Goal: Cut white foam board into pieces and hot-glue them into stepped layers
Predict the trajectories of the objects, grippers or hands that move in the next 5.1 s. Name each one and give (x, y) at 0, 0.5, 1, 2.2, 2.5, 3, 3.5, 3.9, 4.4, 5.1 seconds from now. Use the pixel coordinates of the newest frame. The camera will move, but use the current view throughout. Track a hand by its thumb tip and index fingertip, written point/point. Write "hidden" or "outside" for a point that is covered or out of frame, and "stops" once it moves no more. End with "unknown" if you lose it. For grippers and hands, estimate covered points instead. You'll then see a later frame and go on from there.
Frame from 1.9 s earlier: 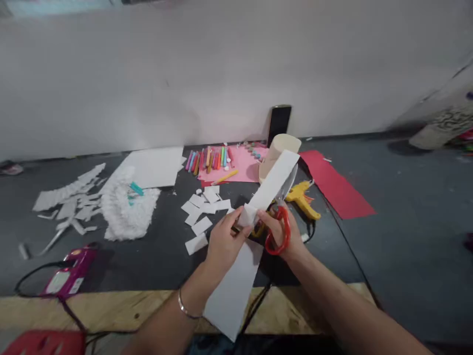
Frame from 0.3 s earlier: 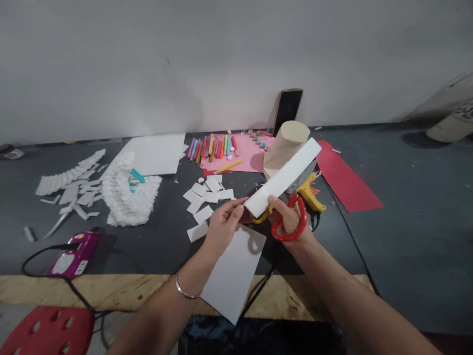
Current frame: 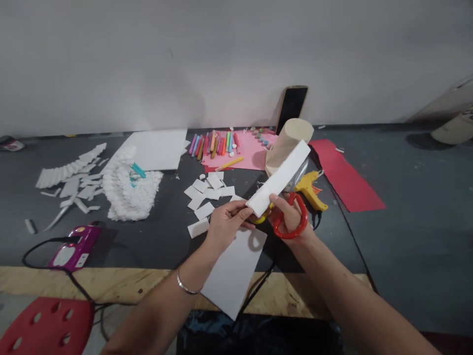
red and yellow handled scissors: (291, 202) (295, 199) (288, 204) (290, 205) (286, 205) (286, 205) (287, 203) (287, 203) (292, 195) (279, 215)
long white foam strip: (279, 178) (288, 171) (293, 166) (287, 173) (287, 172) (288, 171) (283, 174) (284, 174) (245, 151) (266, 161)
small white foam rectangle: (257, 203) (261, 202) (255, 205) (252, 203) (250, 203) (251, 203) (251, 203) (251, 203) (224, 184) (237, 191)
left hand: (254, 208)/(254, 205) (254, 207)/(250, 213) (250, 204)/(255, 200) (248, 203)/(249, 201) (245, 204)/(248, 200) (246, 204)/(247, 193) (247, 208)/(247, 198) (248, 207)/(249, 201) (220, 185)/(223, 185) (231, 192)/(234, 190)
right hand: (271, 194)/(272, 188) (273, 194)/(274, 192) (264, 199)/(273, 190) (268, 197)/(272, 188) (265, 200)/(266, 193) (265, 200)/(266, 192) (266, 198)/(266, 194) (265, 198)/(266, 192) (284, 202)/(279, 197) (269, 226)/(273, 222)

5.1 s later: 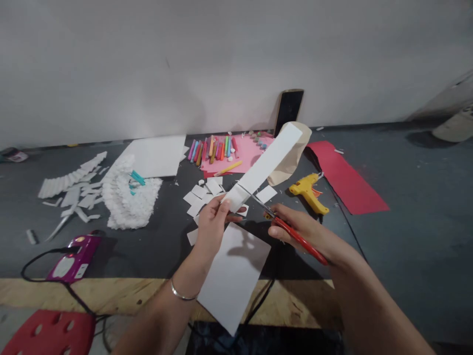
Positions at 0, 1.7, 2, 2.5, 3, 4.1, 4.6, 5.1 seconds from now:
red and yellow handled scissors: (279, 221) hidden (288, 207) (285, 208) (266, 224) (267, 224) (267, 224) (277, 215)
small white foam rectangle: (236, 197) (238, 198) (257, 211) (257, 213) (231, 193) (230, 193) (233, 195) (247, 203)
left hand: (230, 198)/(233, 195) (235, 201)/(238, 200) (250, 213)/(254, 210) (258, 223)/(251, 223) (235, 204)/(228, 208) (236, 201)/(231, 209) (239, 204)/(237, 210) (248, 212)/(248, 212)

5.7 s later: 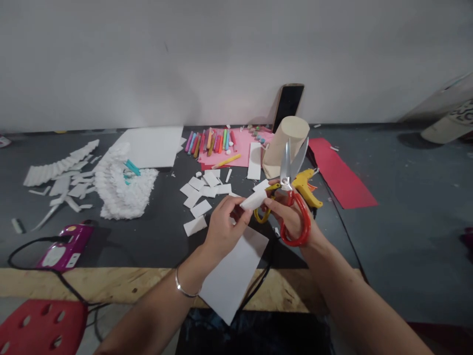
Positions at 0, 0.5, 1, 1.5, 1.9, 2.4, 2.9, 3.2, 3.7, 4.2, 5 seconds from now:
red and yellow handled scissors: (287, 195) (289, 191) (262, 163) (258, 159) (286, 155) (286, 192) (286, 191) (286, 194) (285, 198) (283, 200) (281, 200)
long white foam strip: (254, 161) (254, 161) (254, 161) (250, 161) (257, 149) (265, 164) (270, 174) (272, 173) (270, 173) stops
small white foam rectangle: (253, 200) (215, 181) (196, 174) (178, 172) (177, 171) (251, 201) stops
left hand: (250, 211)/(248, 204) (212, 186)/(210, 181) (189, 178)/(189, 178) (175, 176)/(174, 178) (177, 176)/(177, 177) (250, 203)/(245, 202) (243, 198)/(242, 197) (242, 198)/(243, 195) (246, 203)/(239, 187) (250, 212)/(237, 186) (245, 204)/(243, 194)
right hand: (266, 199)/(270, 186) (269, 192)/(273, 186) (258, 170)/(262, 161) (250, 164)/(258, 154) (262, 157)/(268, 152) (262, 187)/(269, 183) (264, 189)/(273, 184) (262, 193)/(272, 185) (260, 194)/(269, 187) (261, 192)/(262, 187) (262, 193)/(264, 189)

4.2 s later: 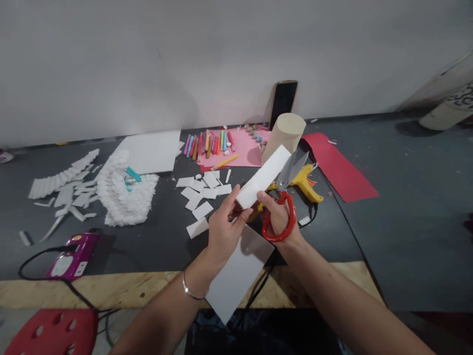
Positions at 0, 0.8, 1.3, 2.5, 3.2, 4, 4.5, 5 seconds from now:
red and yellow handled scissors: (282, 197) (280, 198) (277, 198) (284, 194) (281, 195) (281, 195) (280, 196) (297, 208)
long white foam strip: (264, 177) (267, 174) (264, 177) (264, 178) (263, 178) (264, 177) (264, 177) (236, 163)
small white foam rectangle: (248, 196) (248, 197) (249, 198) (250, 196) (250, 196) (252, 196) (246, 199) (220, 188)
left hand: (250, 211)/(236, 186) (244, 203)/(243, 194) (244, 205)/(243, 196) (246, 205)/(247, 202) (250, 205)/(257, 209) (252, 209)/(259, 208) (249, 205)/(251, 208) (220, 192)/(226, 199)
right hand: (259, 190)/(260, 185) (261, 192)/(263, 188) (259, 192)/(260, 193) (262, 191)/(264, 187) (262, 191)/(260, 191) (263, 191)/(261, 188) (259, 194)/(262, 189) (286, 214)/(282, 202)

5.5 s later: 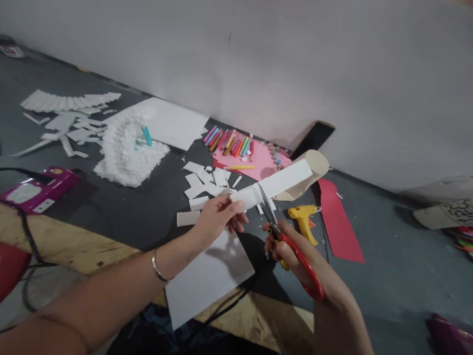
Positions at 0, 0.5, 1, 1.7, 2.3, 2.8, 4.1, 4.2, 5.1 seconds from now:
red and yellow handled scissors: (279, 237) hidden hidden (302, 227) (298, 229) (301, 226) (293, 225) (298, 225) (294, 229)
long white foam strip: (272, 184) (274, 188) (263, 179) stops
small white foam rectangle: (245, 198) (247, 201) (247, 200) (263, 223) (262, 222) (265, 220) (263, 229) (265, 225) (263, 220)
left hand: (243, 202)/(240, 212) (246, 204)/(241, 216) (246, 204)/(241, 215) (259, 229)/(260, 224) (261, 224)/(262, 214) (264, 223)/(258, 231) (264, 232)/(251, 234) (264, 225)/(254, 233) (264, 230)/(258, 231)

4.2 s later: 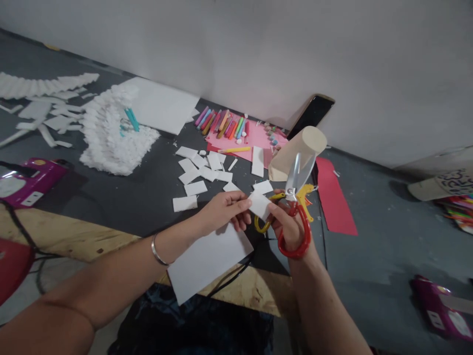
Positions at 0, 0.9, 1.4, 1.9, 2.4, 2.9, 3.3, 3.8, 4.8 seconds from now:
red and yellow handled scissors: (291, 203) (288, 207) (288, 206) (287, 206) (265, 212) (265, 214) (266, 218) (265, 218) (284, 207)
small white foam rectangle: (259, 205) (257, 200) (256, 201) (256, 200) (236, 176) (237, 176) (238, 176) (239, 180) (239, 180)
left hand: (258, 204)/(248, 213) (258, 210)/(252, 212) (256, 207)/(251, 212) (257, 207)/(251, 211) (239, 182)/(235, 190) (241, 183)/(237, 188) (240, 183)/(235, 190) (242, 186)/(237, 195) (242, 185)/(233, 195)
right hand: (269, 204)/(272, 194) (264, 205)/(269, 196) (264, 207)/(271, 196) (264, 206)/(270, 197) (249, 223)/(261, 204) (250, 223)/(258, 208) (252, 223)/(258, 216) (254, 224)/(256, 218) (274, 208)/(270, 202)

